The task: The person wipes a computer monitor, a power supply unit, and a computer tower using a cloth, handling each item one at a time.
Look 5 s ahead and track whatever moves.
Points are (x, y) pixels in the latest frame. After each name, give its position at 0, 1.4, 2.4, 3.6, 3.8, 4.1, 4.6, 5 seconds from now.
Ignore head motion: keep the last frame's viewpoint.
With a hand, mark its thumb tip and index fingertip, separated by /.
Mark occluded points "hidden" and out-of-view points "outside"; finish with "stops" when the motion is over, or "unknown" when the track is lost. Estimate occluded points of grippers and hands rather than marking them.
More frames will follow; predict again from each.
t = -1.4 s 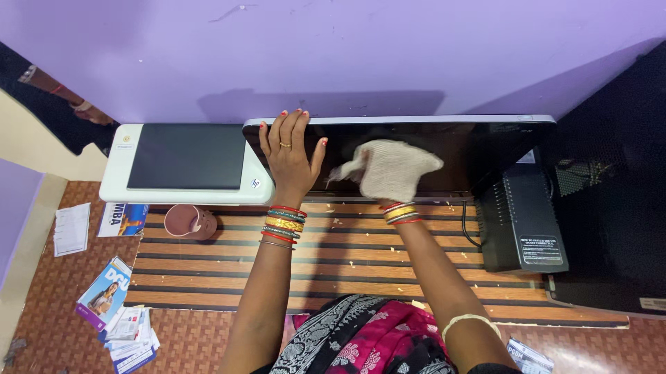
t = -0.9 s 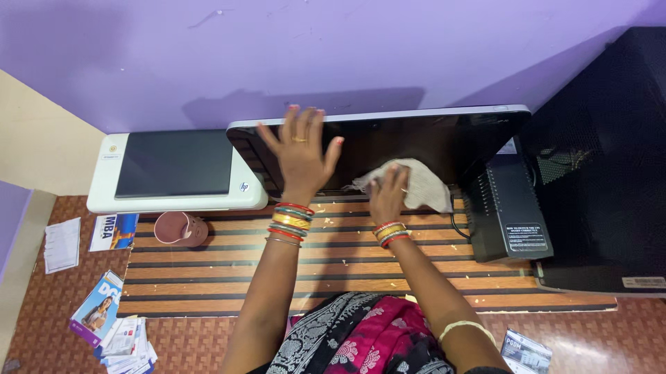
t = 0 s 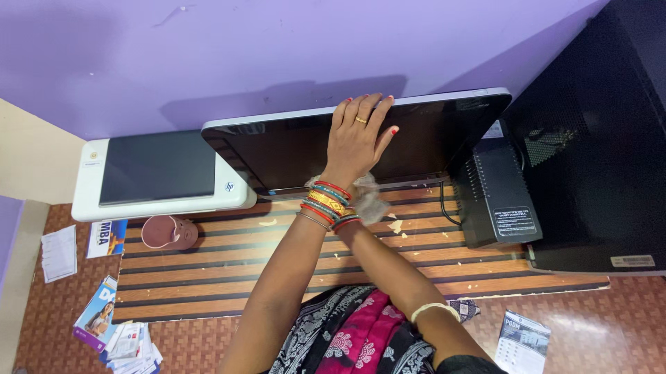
beige cleaning cloth: (364, 202) (480, 146) (510, 205) (484, 159) (488, 162) (511, 205) (497, 158) (477, 153)
left hand: (397, 129)/(389, 97) (395, 124)/(390, 95) (412, 151)/(405, 113) (493, 251)/(470, 215) (501, 252)/(473, 217) (511, 258)/(486, 221) (523, 238)/(489, 203) (532, 243)/(495, 206)
right hand: (380, 178)/(386, 180) (470, 147)/(488, 140) (473, 203)/(487, 177) (462, 165)/(469, 131) (462, 173)/(464, 141) (490, 242)/(483, 207) (469, 180)/(472, 151) (487, 127)/(492, 121)

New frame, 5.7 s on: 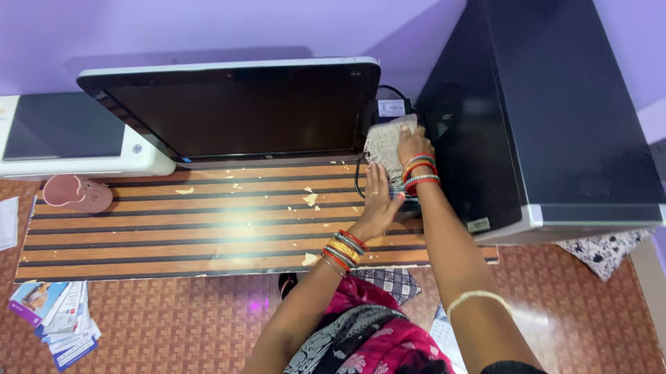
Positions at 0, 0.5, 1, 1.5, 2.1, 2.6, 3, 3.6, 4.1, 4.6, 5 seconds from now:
beige cleaning cloth: (390, 148) (401, 185) (397, 170) (385, 202) (410, 193) (422, 199) (406, 164) (392, 175) (383, 180) (405, 160) (392, 143)
left hand: (406, 196)/(380, 165) (380, 184)/(371, 166) (348, 184)/(356, 183) (354, 199)/(369, 203) (366, 205)/(367, 193) (382, 202)/(383, 193) (361, 196)/(358, 191) (354, 202)/(354, 197) (359, 203)/(354, 193) (375, 205)/(370, 190) (394, 214)/(386, 192)
right hand: (405, 127)/(420, 128) (403, 163)/(435, 146) (374, 195)/(377, 170) (380, 225)/(367, 208) (391, 212)/(411, 206) (411, 206)/(427, 196) (368, 186)/(375, 160) (370, 190)/(374, 178) (370, 204)/(372, 194) (381, 184)/(389, 157) (379, 120)/(381, 101)

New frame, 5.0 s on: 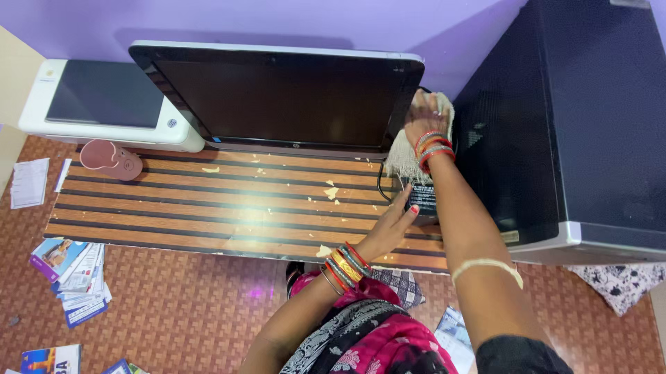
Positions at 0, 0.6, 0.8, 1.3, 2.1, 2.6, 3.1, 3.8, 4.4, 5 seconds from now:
beige cleaning cloth: (416, 140) (424, 159) (425, 199) (428, 174) (414, 205) (413, 228) (450, 182) (432, 170) (426, 130) (436, 158)
left hand: (415, 208)/(408, 187) (407, 201)/(394, 178) (409, 204)/(396, 178) (409, 195)/(398, 174) (396, 200)/(391, 177) (421, 206)/(422, 187) (422, 203)/(420, 178) (416, 192)/(404, 167) (428, 194)/(406, 163) (430, 200)/(407, 164)
right hand: (406, 116)/(409, 98) (441, 131)/(458, 140) (439, 178)/(455, 188) (433, 166)/(461, 159) (464, 203)/(422, 194) (468, 205)/(445, 198) (427, 202)/(428, 183) (407, 197)/(406, 171) (405, 136)/(407, 122) (442, 130)/(455, 137)

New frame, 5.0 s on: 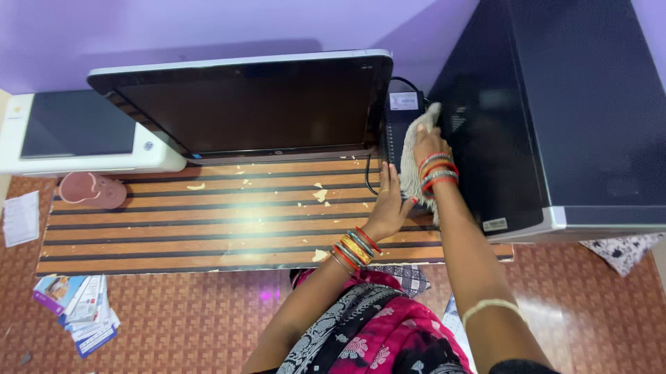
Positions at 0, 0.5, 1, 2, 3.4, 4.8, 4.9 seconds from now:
beige cleaning cloth: (417, 156) (419, 146) (407, 118) (404, 162) (413, 212) (404, 132) (399, 145)
left hand: (415, 201)/(389, 167) (424, 214)/(392, 165) (420, 213)/(392, 165) (406, 187)/(384, 161) (401, 177)/(392, 163) (396, 184)/(381, 167) (392, 182)/(376, 167)
right hand: (421, 128)/(435, 133) (421, 116)/(435, 120) (378, 111)/(382, 98) (383, 205)/(385, 172) (433, 207)/(406, 196) (391, 139)/(397, 115) (384, 170)/(386, 144)

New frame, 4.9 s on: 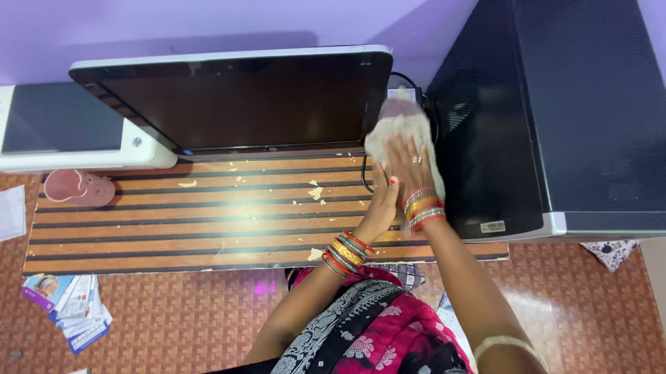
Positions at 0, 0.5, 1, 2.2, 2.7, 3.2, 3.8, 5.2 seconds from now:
beige cleaning cloth: (403, 140) (408, 113) (423, 180) (603, 277) (642, 198) (623, 193) (588, 113) (564, 230)
left hand: (395, 179)/(379, 163) (398, 184)/(381, 168) (400, 182)/(381, 166) (523, 258)/(513, 199) (614, 275)/(590, 210) (640, 269)/(615, 208) outside/(630, 207) (629, 308)/(610, 235)
right hand: (387, 166)/(390, 139) (402, 116)/(412, 94) (426, 162)/(431, 172) (575, 288)/(607, 255) (644, 192)/(649, 158) (586, 179)/(594, 128) (560, 88)/(554, 44) (519, 241)/(527, 222)

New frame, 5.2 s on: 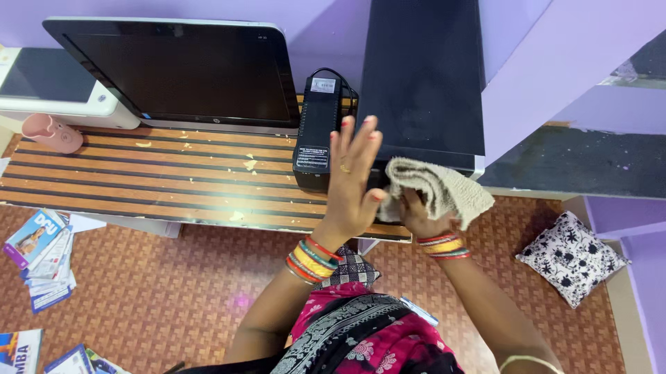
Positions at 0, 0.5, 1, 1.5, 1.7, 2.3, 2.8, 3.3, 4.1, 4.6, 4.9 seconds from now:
beige cleaning cloth: (432, 189) (384, 226) (446, 170) (406, 211) (469, 143) (424, 210) (441, 189) (479, 164) (348, 190) (367, 159) (353, 158)
left hand: (381, 192)/(374, 133) (400, 181)/(393, 136) (393, 176)/(387, 137) (396, 163)/(389, 135) (432, 177)/(436, 150) (457, 184)/(450, 154) (458, 189)/(454, 158) (437, 205)/(441, 170) (323, 202)/(328, 190) (355, 171)/(373, 158) (369, 191)/(374, 184)
right hand: (397, 201)/(400, 179) (363, 225)/(361, 206) (405, 186)/(431, 173) (413, 207)/(430, 193) (449, 178)/(471, 153) (438, 187)/(429, 169) (444, 158)/(444, 146) (447, 189)/(463, 174) (329, 204)/(334, 199) (337, 151)/(354, 133) (336, 150)/(365, 123)

